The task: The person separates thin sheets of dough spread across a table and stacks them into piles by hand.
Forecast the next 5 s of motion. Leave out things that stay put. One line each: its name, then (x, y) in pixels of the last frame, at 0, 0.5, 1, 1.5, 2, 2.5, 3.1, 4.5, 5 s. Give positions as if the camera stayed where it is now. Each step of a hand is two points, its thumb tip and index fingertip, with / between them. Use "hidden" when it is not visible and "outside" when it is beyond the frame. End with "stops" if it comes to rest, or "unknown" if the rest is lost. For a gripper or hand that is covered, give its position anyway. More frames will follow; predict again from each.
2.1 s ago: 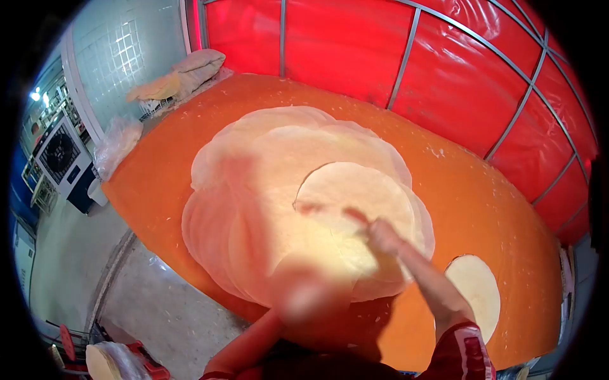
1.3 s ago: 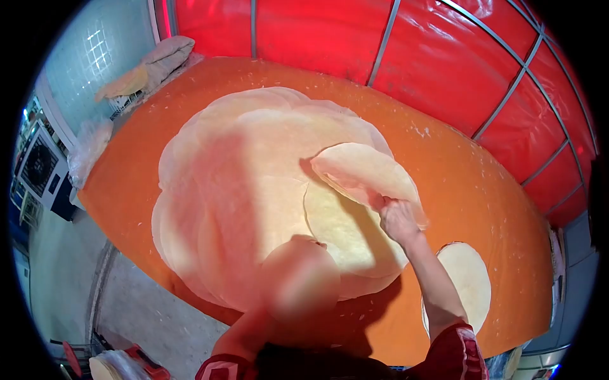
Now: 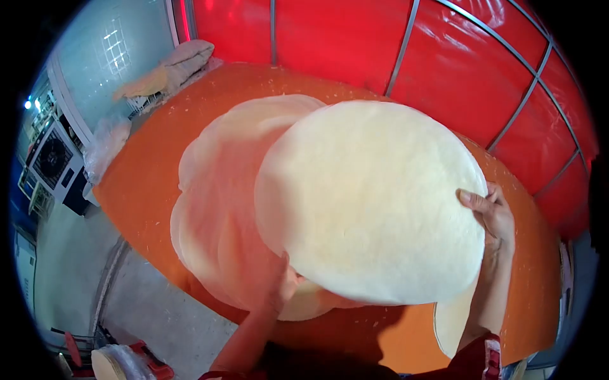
bunch of round dough sheets: (371, 201) (338, 261) (329, 262) (322, 260) (321, 263) (324, 267) (323, 268) (471, 310) (467, 306)
left hand: (288, 250)/(301, 245) (289, 262)/(287, 255) (258, 255)/(254, 253) (267, 281)/(258, 258) (267, 290)/(251, 263) (256, 286)/(257, 271) (253, 270)/(247, 260) (438, 313)/(436, 300) (440, 306)/(440, 291)
right hand: (455, 200)/(468, 193) (403, 272)/(402, 265) (398, 265)/(391, 260) (389, 264)/(391, 258) (378, 272)/(383, 258) (390, 268)/(390, 265) (379, 266)/(388, 259) (499, 316)/(504, 312) (493, 318)/(499, 311)

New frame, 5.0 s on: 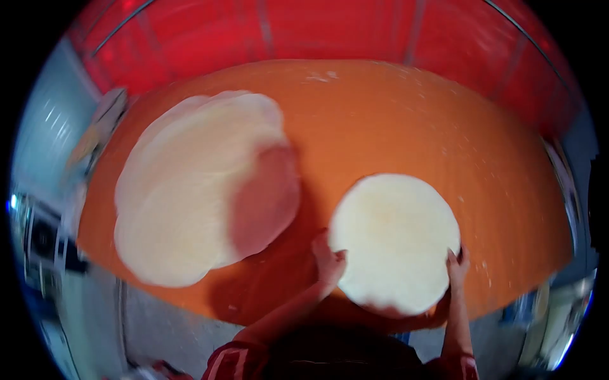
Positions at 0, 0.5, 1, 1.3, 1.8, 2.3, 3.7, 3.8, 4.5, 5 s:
bunch of round dough sheets: (395, 244) (373, 232) stops
bunch of round dough sheets: hidden (199, 234) (199, 234) (216, 223) (224, 222) (165, 79) (260, 104) (266, 132) (263, 123) (283, 200)
left hand: (340, 251)/(329, 233) (176, 277)/(169, 274) (157, 282)/(164, 289) (145, 269)/(150, 261) (150, 274)/(148, 257) (137, 223)/(137, 218) (191, 173)/(191, 168) (192, 173)/(194, 167) (182, 207)/(177, 196) (185, 244)/(186, 228)
right hand: (450, 252)/(458, 241) (352, 212)/(343, 205) (176, 271)/(173, 262) (168, 263)/(175, 266) (177, 259)/(177, 255) (107, 102)/(106, 98) (208, 133)/(204, 126) (218, 154)/(214, 145) (217, 137)/(214, 134) (211, 246)/(203, 228)

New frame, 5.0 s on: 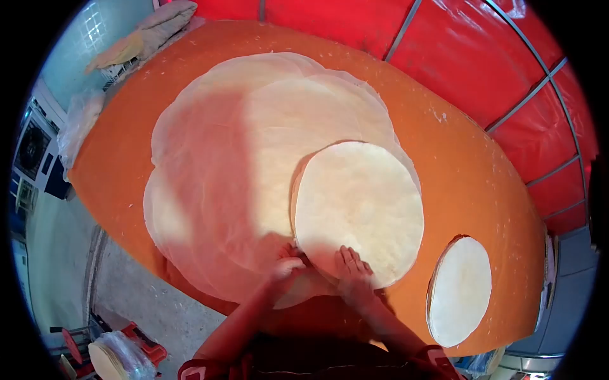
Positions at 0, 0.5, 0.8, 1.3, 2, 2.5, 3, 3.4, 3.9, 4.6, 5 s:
bunch of round dough sheets: (359, 213) (402, 155) (313, 128) (274, 190) (304, 68) (392, 41) (384, 97) (315, 66) (290, 60) (274, 187) (272, 164)
thin round dough sheet: hidden hidden hidden hidden hidden (299, 116) (302, 118) (286, 151) (285, 179) hidden hidden
left hand: (302, 263)/(305, 241) (219, 236)/(198, 221) (214, 222)/(218, 220) (202, 219)/(231, 213) (248, 130)/(257, 138) (250, 110)/(241, 103) (250, 124)/(249, 118) (246, 189)/(241, 158) (284, 253)/(290, 239) (228, 229)/(237, 223) (214, 252)/(194, 238)
right hand: (343, 273)/(340, 252) (459, 151)/(439, 150) (322, 176)/(313, 161) (271, 244)/(267, 228) (338, 50)/(335, 49) (422, 20)/(420, 20) (407, 66)/(408, 68) (352, 89)/(343, 80) (339, 82)/(326, 75) (281, 243)/(271, 228) (307, 187)/(309, 185)

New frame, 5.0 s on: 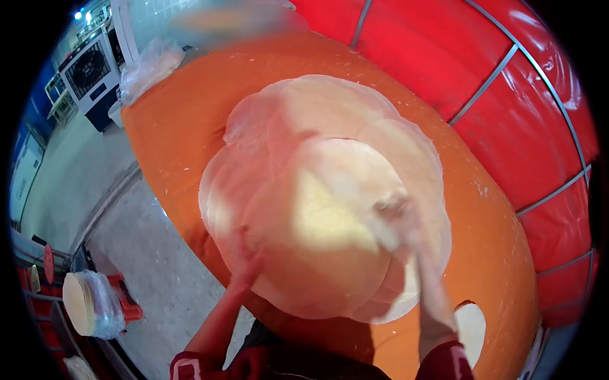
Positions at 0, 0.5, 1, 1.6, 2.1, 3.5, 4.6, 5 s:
bunch of round dough sheets: (350, 188) (327, 219) (318, 241) (341, 253) (338, 279) (340, 316) (343, 309) (375, 332)
left hand: (265, 246)/(251, 227) (243, 252)/(263, 256) (243, 257)/(277, 255) (236, 279)/(250, 257) (273, 284)/(271, 270) (266, 335)/(263, 319) (263, 299)/(257, 293) (310, 333)/(309, 318)
right hand: (377, 219)/(378, 218) (329, 276)/(322, 261) (302, 297)/(298, 286) (434, 297)/(429, 281) (398, 300)/(398, 287) (404, 331)/(403, 317) (398, 320)/(401, 309) (417, 337)/(432, 322)

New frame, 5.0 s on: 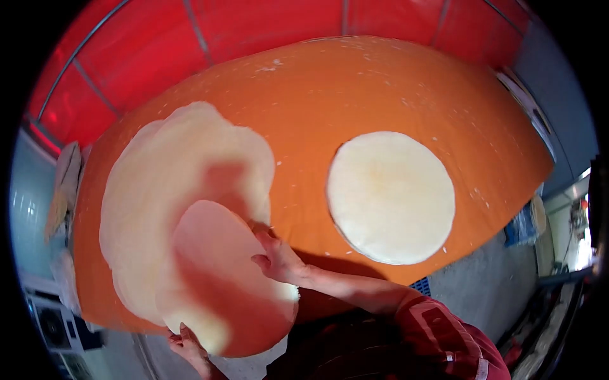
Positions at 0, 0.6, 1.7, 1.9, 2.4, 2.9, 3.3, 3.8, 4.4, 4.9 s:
bunch of round dough sheets: (230, 280) (395, 196) (388, 185) stops
bunch of round dough sheets: hidden hidden hidden (162, 154) (144, 164) (174, 188) (166, 196) (160, 126) (109, 184) (105, 207)
left hand: (183, 322)/(172, 314) (353, 215)/(349, 210) (228, 268)/(226, 263) (188, 288)/(189, 283) (181, 246)/(182, 241) (176, 229)/(183, 228) (169, 222)/(177, 223) (129, 220)/(129, 219) (117, 210)/(118, 209) (119, 232)/(122, 230)
right hand: (262, 251)/(257, 226) (446, 178)/(446, 169) (352, 149)/(347, 144) (208, 197)/(203, 192) (178, 172)/(174, 170) (218, 216)/(208, 207) (206, 230)/(199, 217) (161, 71)/(167, 82) (129, 173)/(131, 173) (133, 211)/(129, 208)

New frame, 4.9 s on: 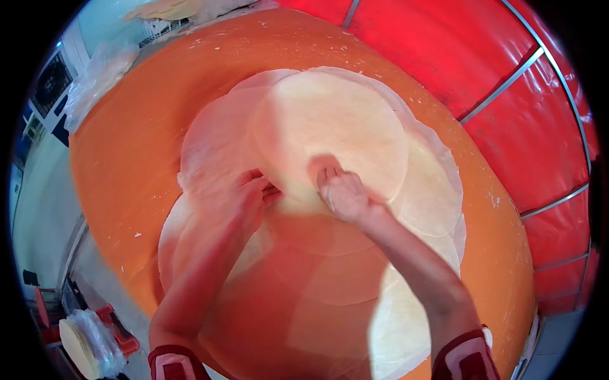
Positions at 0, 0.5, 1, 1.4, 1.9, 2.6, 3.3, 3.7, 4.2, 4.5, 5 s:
bunch of round dough sheets: (331, 142) (328, 155) (333, 188) (406, 121) (437, 88) (496, 133) (538, 171) (520, 201) (429, 322) (397, 355) (389, 371)
left hand: (271, 175)/(275, 174) (262, 186)/(263, 175) (273, 180)/(274, 177) (257, 222)/(255, 212) (301, 230)/(297, 215) (398, 209)/(397, 206) (405, 191)/(401, 190) (427, 210)/(424, 211) (297, 364)/(301, 358) (308, 379)/(311, 369) outside/(323, 368)
right hand: (333, 187)/(330, 173) (329, 197)/(324, 175) (313, 236)/(311, 213) (428, 150)/(411, 123) (499, 119)/(492, 103) (503, 151)/(505, 158) (559, 184)/(555, 187) (549, 195)/(548, 194) (394, 352)/(394, 346) (357, 371)/(358, 361) outside/(355, 374)

